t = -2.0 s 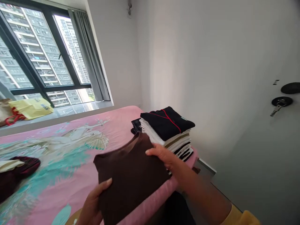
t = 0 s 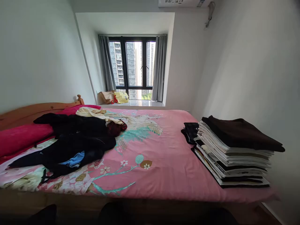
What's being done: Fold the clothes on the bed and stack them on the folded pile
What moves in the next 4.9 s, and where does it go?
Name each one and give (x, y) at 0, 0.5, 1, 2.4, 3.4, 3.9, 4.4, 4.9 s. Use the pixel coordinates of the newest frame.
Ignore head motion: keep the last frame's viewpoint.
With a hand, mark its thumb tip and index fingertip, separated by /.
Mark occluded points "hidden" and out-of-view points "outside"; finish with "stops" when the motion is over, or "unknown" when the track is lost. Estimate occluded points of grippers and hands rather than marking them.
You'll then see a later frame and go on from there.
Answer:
blue polo shirt: (74, 160) (74, 160) (74, 160) (163, 171) (145, 172) (143, 173) (153, 181) (167, 169)
black garment: (77, 150) (77, 150) (77, 150) (125, 173) (109, 161) (93, 146) stops

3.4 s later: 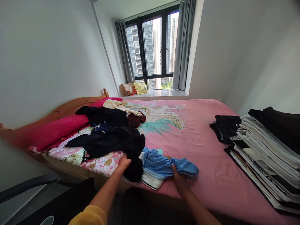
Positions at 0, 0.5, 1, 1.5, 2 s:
blue polo shirt: (164, 167) (162, 167) (174, 184) (190, 172) (190, 164)
black garment: (129, 152) (114, 138) stops
left hand: (131, 149)/(127, 147) (139, 158)/(141, 148) (148, 164)/(150, 165) (164, 143)/(162, 136) (178, 186)/(182, 186)

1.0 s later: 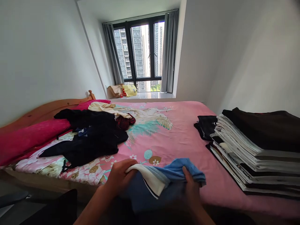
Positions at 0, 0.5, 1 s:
blue polo shirt: (162, 182) (177, 169) (177, 162)
left hand: (136, 165)/(139, 166) (152, 144)/(151, 137) (167, 184)/(171, 184)

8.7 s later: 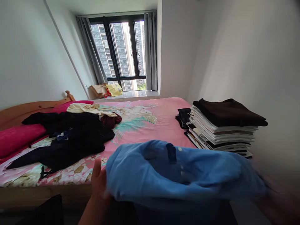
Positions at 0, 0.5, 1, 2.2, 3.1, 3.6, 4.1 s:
blue polo shirt: (180, 178) (165, 181) (155, 154) (149, 157) stops
right hand: (252, 175)/(240, 163) (251, 157)/(244, 152) (198, 142)/(197, 141) (173, 181)/(171, 177) (176, 183)/(175, 175) (175, 185)/(173, 176) (173, 189)/(170, 178)

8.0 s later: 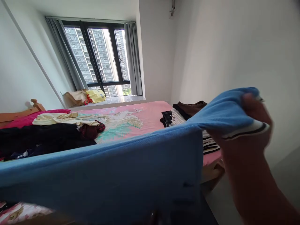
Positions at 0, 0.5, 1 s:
blue polo shirt: (134, 172) (132, 113) (139, 163)
right hand: (223, 99)/(227, 103) (199, 93)/(200, 92) (174, 186)/(175, 188)

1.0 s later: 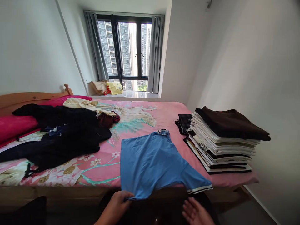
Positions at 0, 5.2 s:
blue polo shirt: (152, 162) (149, 150)
right hand: (188, 198)/(188, 200) (145, 185)/(138, 192)

